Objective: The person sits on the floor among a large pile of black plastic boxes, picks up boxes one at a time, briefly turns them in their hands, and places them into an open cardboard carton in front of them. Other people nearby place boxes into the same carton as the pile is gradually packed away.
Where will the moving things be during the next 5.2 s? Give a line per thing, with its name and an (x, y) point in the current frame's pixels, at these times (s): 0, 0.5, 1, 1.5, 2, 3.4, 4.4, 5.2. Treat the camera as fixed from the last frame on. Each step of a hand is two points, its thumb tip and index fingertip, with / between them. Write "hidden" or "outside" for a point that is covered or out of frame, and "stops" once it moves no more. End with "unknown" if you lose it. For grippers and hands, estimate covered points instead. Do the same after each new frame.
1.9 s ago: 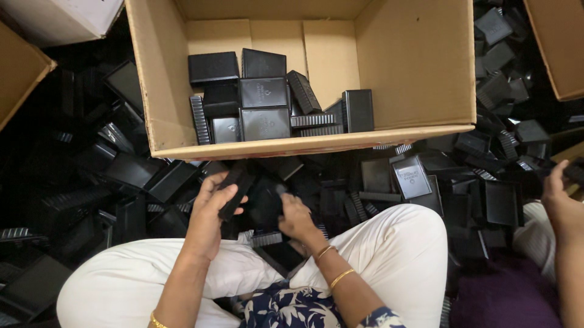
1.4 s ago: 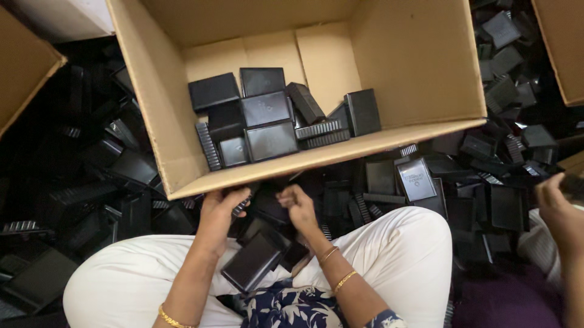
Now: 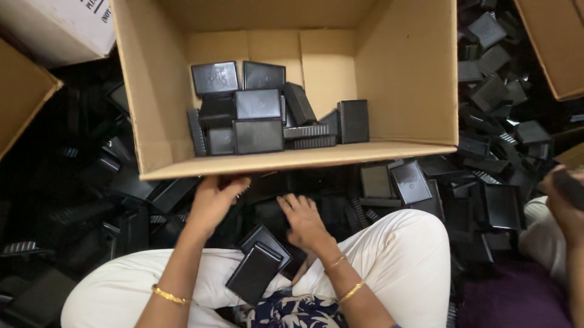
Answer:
black plastic box: (233, 185) (256, 196) (255, 197) (279, 209) (275, 205) (287, 200) (193, 99) (193, 99)
black plastic box: hidden hidden hidden hidden hidden hidden (266, 238) (247, 213)
left hand: (246, 180)/(241, 174) (254, 199)/(244, 183) (260, 205)/(246, 185) (282, 222)/(272, 187) (282, 221)/(273, 188) (282, 215)/(272, 193) (268, 220)/(265, 215) (239, 210)/(243, 192)
right hand: (293, 232)/(280, 199) (290, 236)/(283, 203) (284, 211)/(289, 205) (313, 195)/(297, 179) (295, 204)/(288, 182) (298, 202)/(296, 187) (279, 222)/(277, 221) (294, 220)/(289, 204)

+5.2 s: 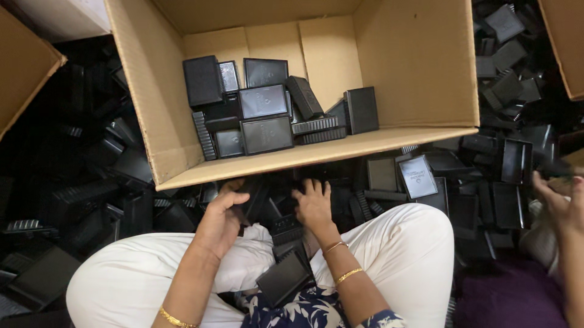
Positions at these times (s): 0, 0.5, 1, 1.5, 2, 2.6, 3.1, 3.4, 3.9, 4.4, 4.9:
black plastic box: (250, 200) (248, 198) (283, 203) (297, 196) (295, 194) (224, 56) (228, 64) stops
black plastic box: hidden hidden hidden hidden hidden hidden (289, 201) (282, 204) (264, 197) (260, 196) (278, 200)
left hand: (243, 196)/(247, 179) (250, 200)/(249, 180) (284, 234)/(280, 191) (295, 232)/(289, 190) (281, 216)/(276, 192) (247, 225)/(247, 221) (282, 230)/(282, 191) (274, 229)/(268, 195) (268, 212)/(251, 184) (263, 209)/(246, 183) (276, 223)/(269, 189)
right hand: (297, 209)/(292, 193) (299, 211)/(304, 196) (303, 203)/(309, 160) (328, 182)/(319, 160) (310, 192)/(304, 178) (293, 208)/(297, 178) (300, 197)/(299, 174) (304, 187)/(300, 172) (276, 211)/(281, 198) (274, 211)/(284, 192) (288, 221)/(285, 174)

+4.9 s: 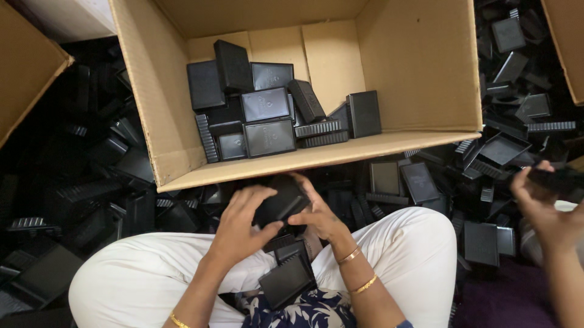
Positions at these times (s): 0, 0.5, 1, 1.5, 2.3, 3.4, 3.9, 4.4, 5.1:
open cardboard carton: (298, 86) (298, 86) (298, 86) (298, 86) (298, 86) (298, 86) (298, 86) (298, 86) (321, 43)
black plastic box: (281, 202) (285, 204) (283, 205) (284, 201) (282, 195) (232, 100) stops
black plastic box: hidden hidden hidden hidden hidden (267, 201) (243, 212) (249, 216) (244, 94)
left hand: (279, 225)/(272, 192) (279, 227)/(276, 196) (279, 232)/(279, 200) (281, 227)/(278, 194) (265, 210)/(251, 192) (276, 205)/(248, 171) (241, 192)/(237, 180) (252, 190)/(244, 177) (258, 91)/(203, 78)
right hand: (290, 223)/(288, 176) (296, 228)/(295, 178) (294, 224)/(295, 172) (292, 222)/(297, 175) (294, 201)/(293, 187) (275, 221)/(273, 208) (275, 222)/(276, 206) (313, 197)/(317, 188) (305, 209)/(314, 194)

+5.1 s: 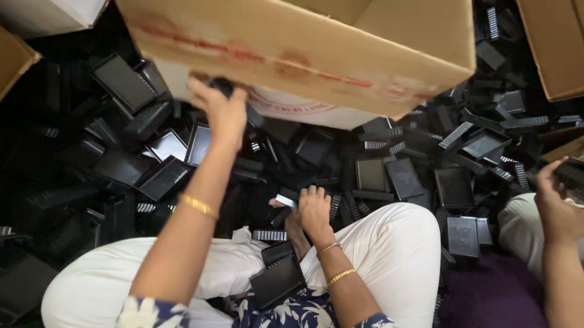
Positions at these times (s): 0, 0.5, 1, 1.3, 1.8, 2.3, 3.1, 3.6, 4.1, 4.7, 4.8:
open cardboard carton: (306, 41) (271, 57) (265, 81) stops
black plastic box: (228, 93) (224, 143) (223, 195) (225, 200) (268, 209) (265, 210) (269, 211) (266, 208) (281, 201) (280, 193) (294, 221)
black plastic box half: (286, 200) (290, 178) (274, 198) (278, 200) hidden hidden hidden hidden hidden hidden hidden
left hand: (242, 89)/(185, 77) (242, 122)/(195, 98) (242, 179)/(216, 154) (251, 192)/(214, 152) (284, 233)/(256, 179) (283, 233)/(253, 195) (288, 237)/(262, 197) (285, 233)/(259, 192) (278, 219)/(267, 189) (255, 213)/(254, 190) (269, 241)/(276, 217)
right hand: (294, 208)/(303, 193) (293, 188)/(294, 184) (285, 205)/(290, 199) (285, 213)/(291, 181) (280, 223)/(280, 168) (274, 227)/(277, 168) (277, 226)/(276, 169) (275, 225)/(281, 166) (304, 178)/(297, 172) (296, 195)/(293, 172) (287, 208)/(286, 185)

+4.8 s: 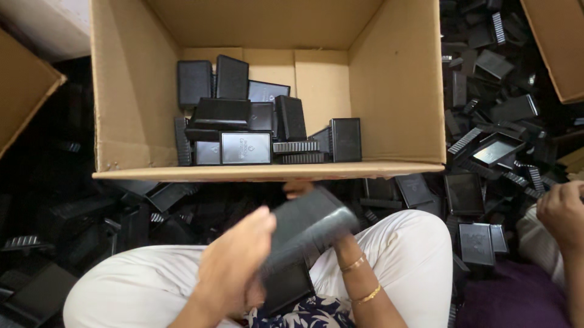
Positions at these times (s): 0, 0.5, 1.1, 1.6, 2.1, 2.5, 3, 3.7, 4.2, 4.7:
black plastic box: (301, 230) (268, 83) stops
black plastic box: hidden (295, 216) (255, 205) (259, 205) (257, 202) (257, 203) (257, 206) (258, 207) stops
left hand: (276, 249)/(282, 226) (289, 235)/(290, 218) (268, 213)/(253, 194) (271, 214)/(256, 192) (270, 213)/(253, 191) (269, 213)/(253, 192) (271, 214)/(255, 195) (273, 215)/(253, 187) stops
right hand: (295, 217)/(294, 193) (295, 219)/(289, 210) (299, 199)/(301, 187) (264, 245)/(261, 231) (294, 202)/(299, 180) (315, 187)/(317, 180) (322, 203)/(330, 183) (324, 193)/(328, 190) (316, 202)/(315, 189) (319, 220)/(328, 199)

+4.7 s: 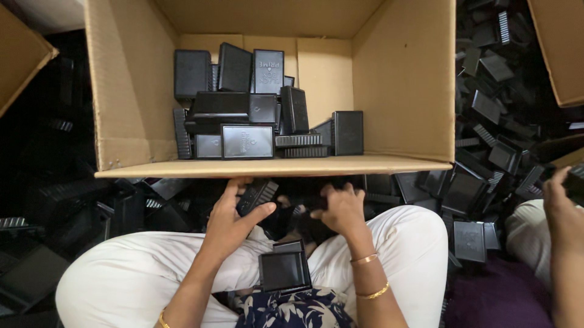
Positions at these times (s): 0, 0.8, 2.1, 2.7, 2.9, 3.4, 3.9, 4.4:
black plastic box: (256, 197) (285, 199) (319, 170) (310, 168) (254, 80) (231, 64) stops
black ribbed plastic box: hidden hidden hidden hidden hidden (296, 175) (281, 170) (283, 172)
left hand: (271, 206)/(250, 180) (293, 202)/(270, 169) (314, 182)/(309, 161) (294, 178)/(291, 146) (273, 146)/(244, 135) (296, 190)/(287, 154) (294, 174)/(265, 153) (293, 182)/(269, 157)
right hand: (314, 214)/(324, 193) (310, 222)/(304, 172) (335, 170)/(324, 159) (315, 177)/(314, 157) (302, 210)/(293, 191) (297, 186)/(300, 183) (293, 185)/(297, 182) (297, 180)/(299, 165)

